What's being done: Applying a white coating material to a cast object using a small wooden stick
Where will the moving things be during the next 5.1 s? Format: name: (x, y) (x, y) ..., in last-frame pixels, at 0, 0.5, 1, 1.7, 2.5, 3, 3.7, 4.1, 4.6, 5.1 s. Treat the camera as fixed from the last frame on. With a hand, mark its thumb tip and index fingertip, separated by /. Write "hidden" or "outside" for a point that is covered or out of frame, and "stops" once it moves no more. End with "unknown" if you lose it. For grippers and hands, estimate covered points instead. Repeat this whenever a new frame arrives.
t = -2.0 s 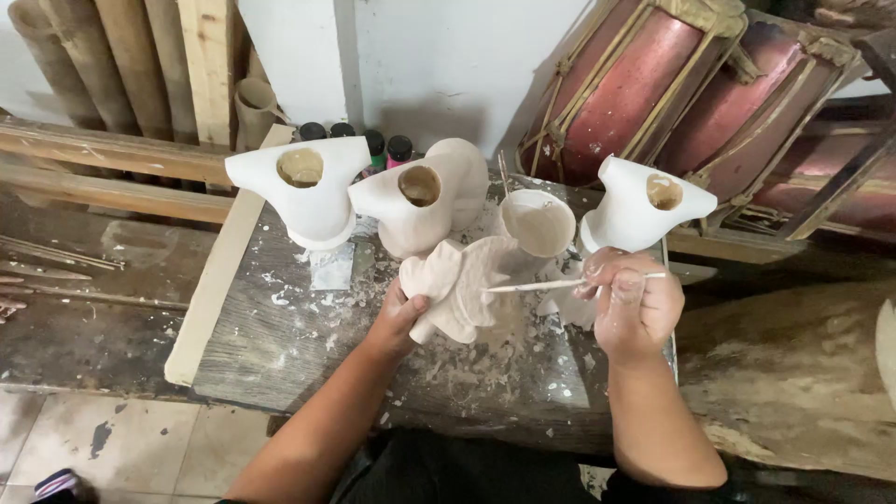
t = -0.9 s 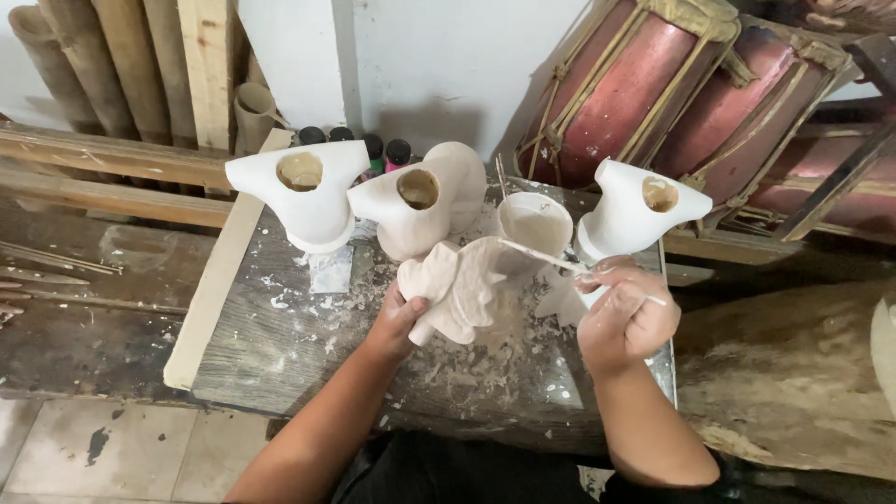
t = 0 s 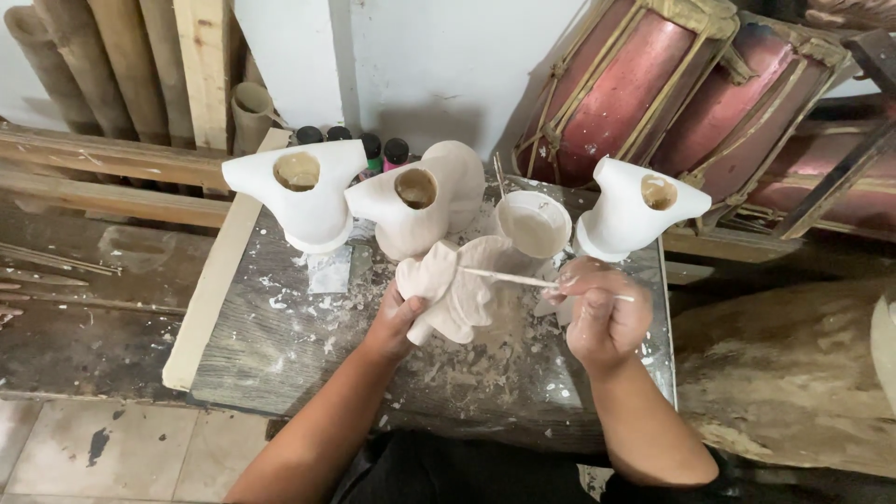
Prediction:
white carved puppet head: (449, 287) (449, 286) (449, 288) (448, 287) (450, 283) (454, 249) (472, 265) (476, 269) (462, 274) (477, 277)
thin white-coated wooden stick: (547, 284) (551, 302) (547, 290) (549, 292) (572, 297) (676, 219) (556, 226) (557, 224) (555, 230) (555, 235)
left hand: (425, 296)/(436, 263) (427, 292)/(440, 259) (428, 293)/(439, 264) (427, 293)/(439, 260) (434, 295)/(438, 258) (456, 307)/(434, 213) (460, 309)/(448, 235) (454, 295)/(457, 249) (425, 291)/(432, 237) (483, 371)/(452, 255)
right hand: (598, 294)/(565, 291) (599, 300)/(564, 303) (597, 298)/(560, 295) (599, 292)/(561, 295) (609, 298)/(586, 296) (741, 222)/(694, 219) (551, 234)/(542, 228) (560, 219)/(555, 210) (558, 224)/(556, 217) (553, 224)/(541, 231)

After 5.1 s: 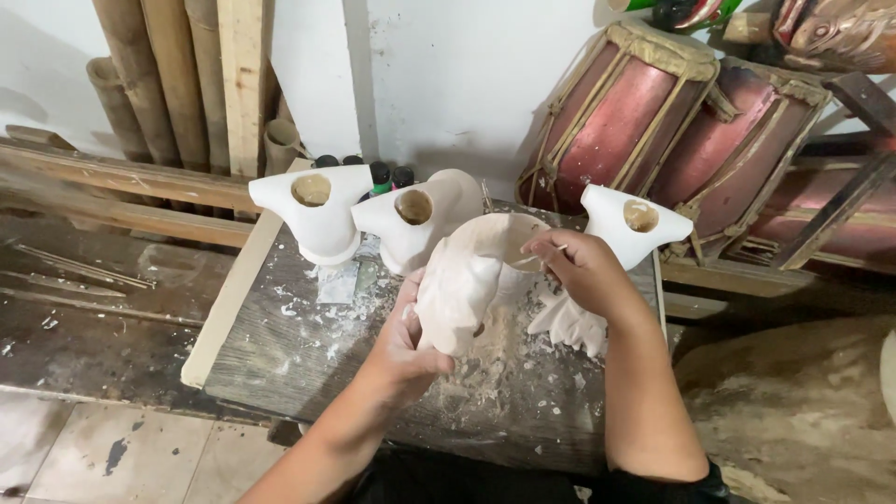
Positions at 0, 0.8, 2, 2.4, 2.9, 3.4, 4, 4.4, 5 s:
thin white-coated wooden stick: (540, 255) (553, 249) (577, 286) (582, 291) (590, 315) (578, 328) (590, 330) (544, 346) (574, 310)
left hand: (459, 369)/(440, 268) (451, 362)/(456, 266) (501, 359)/(428, 257) (503, 366)/(430, 262) (496, 346)/(435, 261) (496, 350)/(426, 260) (496, 350)/(424, 265) (496, 348)/(423, 260) (497, 358)/(427, 267)
right hand: (538, 244)/(528, 250) (551, 239)/(555, 263) (655, 292)/(642, 274) (659, 296)/(644, 281) (649, 332)/(650, 320) (637, 351)/(634, 345) (649, 352)/(648, 343) (585, 402)/(594, 394) (626, 342)/(627, 333)

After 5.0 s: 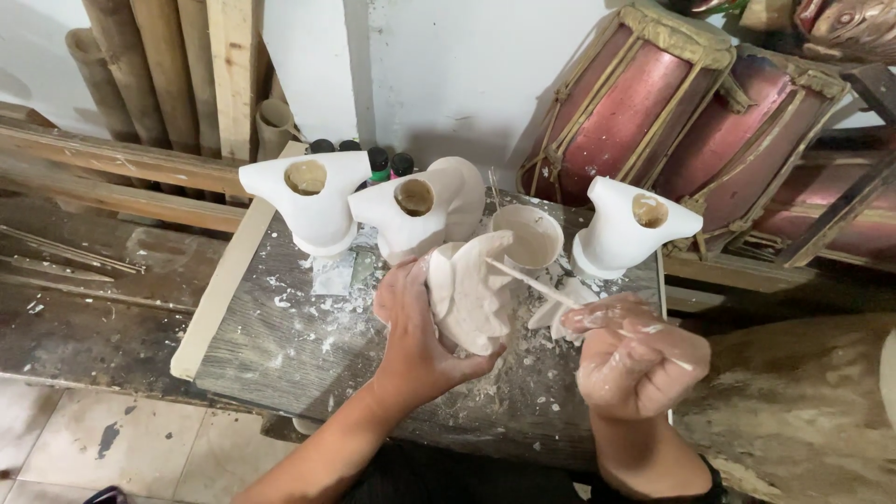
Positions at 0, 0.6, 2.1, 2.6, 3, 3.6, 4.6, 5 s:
white carved puppet head: (469, 291) (469, 293) (458, 282) (452, 276) stops
thin white-coated wooden stick: (587, 311) (597, 344) (633, 211) (589, 338) (586, 330) (583, 339) (565, 345) (588, 347)
left hand: (502, 355)/(431, 261) (500, 354)/(434, 263) (446, 361)/(460, 261) (473, 356)/(441, 241) (478, 358)/(425, 247) (480, 357)/(424, 243) (493, 353)/(419, 244) (488, 349)/(415, 236)
right hand: (642, 346)/(642, 336) (647, 369)/(645, 357) (694, 205)/(671, 212) (670, 385)/(653, 369) (657, 361)/(631, 356) (653, 371)/(641, 364) (625, 399)/(583, 358) (655, 392)/(615, 362)

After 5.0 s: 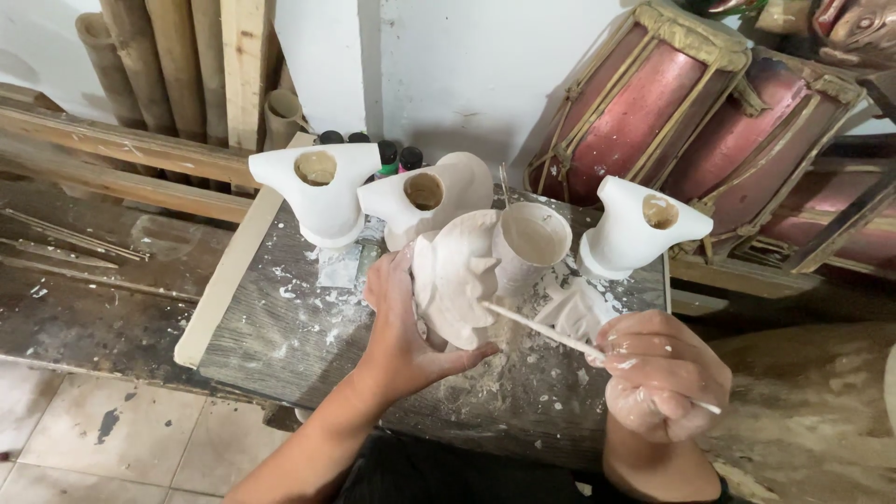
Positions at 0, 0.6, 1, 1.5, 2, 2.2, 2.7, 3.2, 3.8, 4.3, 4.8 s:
white carved puppet head: (455, 280) (457, 281) (457, 283) (461, 286) (456, 288) (462, 292) (462, 294) (463, 298) (463, 294) (461, 291) (460, 287)
thin white-coated wooden stick: (598, 354) (607, 347) (601, 356) (594, 371) (617, 355) (586, 374) (599, 369) (617, 356) (609, 353) (582, 371) (611, 339)
left hand: (495, 352)/(423, 235) (487, 357)/(428, 241) (481, 362)/(432, 241) (486, 368)/(441, 243) (481, 367)/(434, 245) (490, 370)/(445, 248) (491, 373)/(442, 250) (490, 375)/(443, 251) (483, 375)/(446, 250) (472, 376)/(450, 252) (444, 370)/(459, 262)
right hand: (668, 403)/(625, 370) (674, 390)/(632, 361) (687, 387)/(629, 374) (651, 391)/(623, 388) (673, 396)/(640, 369) (654, 411)/(610, 389) (665, 406)/(626, 381) (682, 408)/(648, 372) (677, 403)/(638, 371) (651, 403)/(606, 388) (676, 378)/(656, 360)

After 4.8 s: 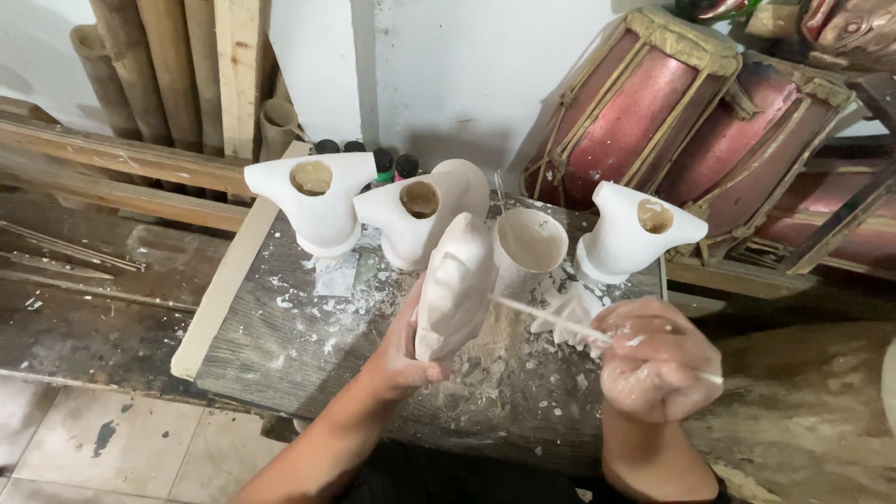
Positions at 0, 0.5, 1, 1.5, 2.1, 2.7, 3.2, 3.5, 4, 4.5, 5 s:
white carved puppet head: (455, 288) (474, 317) (454, 294) (459, 302) (463, 312) (464, 314) (460, 313) (460, 314) (463, 319) (468, 326) (473, 325)
thin white-coated wooden stick: (605, 337) (547, 254) (616, 220) (601, 276) (605, 299) (607, 319) (615, 318) (616, 331) (608, 337) (604, 335) (625, 330)
left hand: (440, 371)/(454, 264) (494, 400)/(457, 268) (460, 365)/(441, 262) (455, 378)/(455, 269) (466, 395)/(457, 272) (457, 399)/(461, 275) (438, 401)/(458, 271) (437, 403)/(463, 272) (443, 405)/(465, 275) (462, 412)/(466, 281) (469, 408)/(453, 279)
right hand: (669, 375)/(649, 357) (534, 251)/(536, 257) (677, 205)/(664, 209) (667, 284)/(656, 288) (668, 323)/(656, 313) (676, 340)/(661, 329) (680, 353)/(669, 332) (682, 363)/(668, 344) (676, 374)/(664, 351) (668, 363)/(653, 337) (685, 357)/(675, 348)

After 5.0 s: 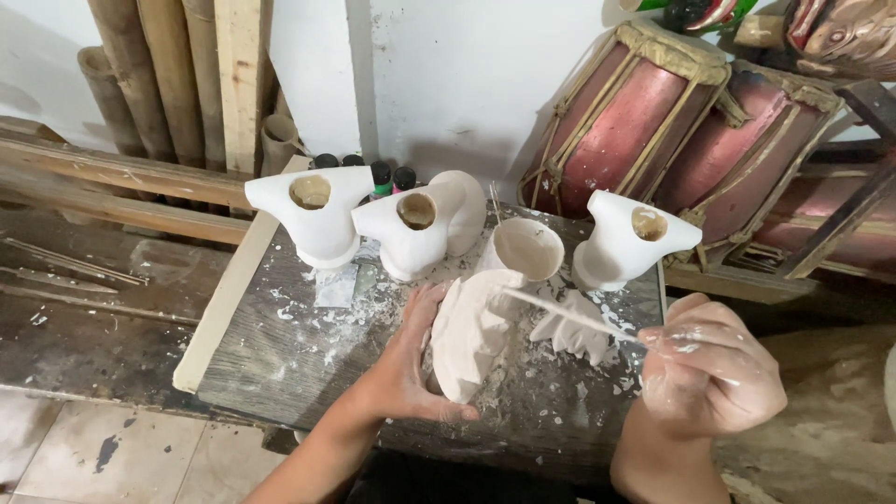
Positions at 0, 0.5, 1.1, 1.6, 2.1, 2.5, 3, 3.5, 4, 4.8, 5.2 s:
white carved puppet head: (472, 332) (457, 320) (454, 320) (461, 324) (463, 328) (467, 331) (468, 329) (465, 327) hidden hidden hidden
thin white-coated wooden stick: (620, 333) (582, 331) (606, 324) (603, 336) (599, 343) (600, 352) (637, 337) (602, 341) (612, 335) (607, 318) (606, 338)
left hand: (470, 414)/(452, 287) (431, 406)/(458, 281) (428, 408)/(455, 281) (440, 409)/(461, 285) (453, 409)/(463, 287) (467, 413)/(461, 286) (452, 410)/(465, 285) (437, 407)/(465, 285) unknown
right hand: (679, 359)/(670, 350) (654, 364)/(638, 350) (680, 362)/(666, 353) (667, 384)/(651, 361) (648, 382)/(650, 379) (653, 396)/(646, 378) (705, 388)/(690, 380) (664, 398)/(656, 381) (683, 371)/(659, 366) (677, 363)/(659, 359) (688, 373)/(663, 360)

